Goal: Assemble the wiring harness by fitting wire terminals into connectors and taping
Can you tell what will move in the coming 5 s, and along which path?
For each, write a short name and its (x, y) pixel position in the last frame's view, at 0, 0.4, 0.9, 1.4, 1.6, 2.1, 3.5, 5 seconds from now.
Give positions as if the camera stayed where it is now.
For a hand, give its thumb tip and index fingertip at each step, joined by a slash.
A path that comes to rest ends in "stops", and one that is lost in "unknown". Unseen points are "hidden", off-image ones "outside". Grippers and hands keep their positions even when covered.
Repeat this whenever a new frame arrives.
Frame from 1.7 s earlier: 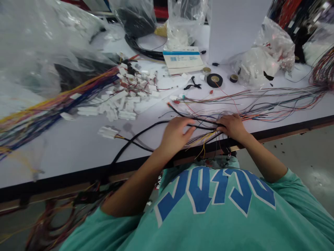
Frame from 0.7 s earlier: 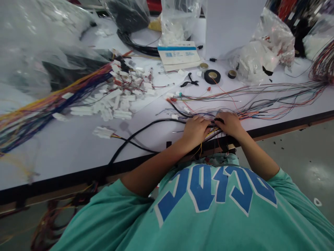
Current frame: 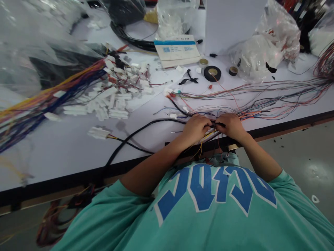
multicolored wiring harness: (214, 125) (213, 125) (213, 125) (214, 125) (215, 125) (216, 125) (215, 125) (221, 122)
left hand: (207, 127)/(210, 128) (208, 127)/(209, 129) (209, 127)/(208, 131) (209, 125)/(213, 126) (210, 125)/(214, 126) (211, 125)/(210, 129) (210, 126)/(212, 129) (188, 116)/(193, 112)
right hand: (216, 125)/(215, 126) (215, 124)/(213, 124) (215, 122)/(215, 123) (216, 122)/(213, 122) (217, 122)/(213, 123) (217, 123)/(214, 124) (219, 127)/(214, 127) (243, 106)/(237, 97)

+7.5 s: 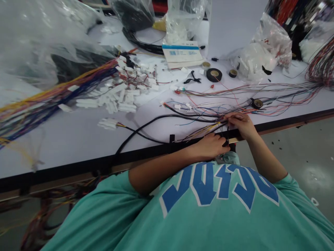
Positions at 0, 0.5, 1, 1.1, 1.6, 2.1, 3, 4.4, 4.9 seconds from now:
multicolored wiring harness: (219, 122) (219, 121) (219, 120) (218, 120) (219, 122) (217, 122) (215, 118) (216, 120) (209, 119)
white and teal connector: (182, 89) (182, 89) (182, 89) (182, 89) (182, 89) (182, 89) (184, 111) (176, 108) (183, 115)
left hand: (223, 152)/(226, 150) (222, 153)/(220, 153) (194, 117)/(201, 116) (183, 111)/(193, 109) (182, 113)/(179, 111) (181, 124)/(183, 126) (185, 108)/(184, 104) (178, 107)/(172, 104) (184, 117)/(183, 113)
right hand: (227, 119)/(225, 118) (230, 106)/(227, 106) (227, 95)/(218, 94) (216, 99)/(208, 98) (189, 141)/(178, 143) (213, 119)/(200, 116) (185, 108)/(191, 111) (213, 117)/(212, 122) (191, 119)/(186, 122)

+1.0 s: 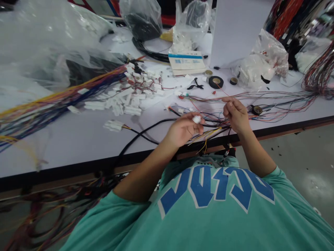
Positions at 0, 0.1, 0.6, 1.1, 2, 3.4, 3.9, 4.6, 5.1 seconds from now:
multicolored wiring harness: (220, 125) (220, 125) (220, 127) (218, 126) (216, 123) (217, 125) (211, 124) stops
white and teal connector: (185, 93) (185, 93) (185, 93) (185, 93) (187, 115) (179, 112) (186, 119) (188, 122) (189, 122)
left hand: (197, 122)/(203, 120) (187, 115)/(195, 113) (185, 117)/(182, 115) (183, 128)/(185, 130) (189, 113)/(187, 109) (181, 112)/(177, 108) (187, 121)/(186, 117) (188, 123)/(189, 120) (188, 123)/(190, 121)
right hand: (228, 102)/(220, 100) (219, 105)/(211, 104) (190, 144)/(180, 147) (215, 124)/(202, 120) (188, 113)/(193, 116) (214, 122)/(213, 127) (194, 124)/(189, 126) (202, 123)/(198, 129) (201, 124)/(199, 131)

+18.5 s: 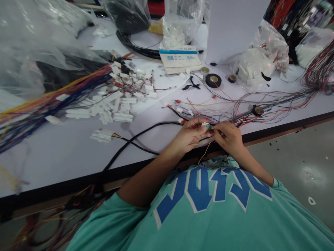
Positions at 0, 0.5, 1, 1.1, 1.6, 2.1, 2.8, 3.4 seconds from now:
white and teal connector: (206, 125) (205, 126) (206, 127) (205, 125) (190, 116) (185, 118) (183, 124) (182, 128)
left hand: (208, 129)/(206, 124) (208, 130)/(206, 123) (209, 132)/(207, 125) (208, 128)/(204, 122) (194, 118)/(190, 113) (188, 120)/(184, 115) (187, 127)/(183, 121) (187, 132)/(187, 131)
right hand: (216, 130)/(212, 134) (215, 130)/(212, 136) (212, 130)/(209, 135) (213, 128)/(209, 131) (205, 126)/(199, 121) (212, 129)/(207, 123) (214, 130)/(207, 124) (214, 128)/(209, 128)

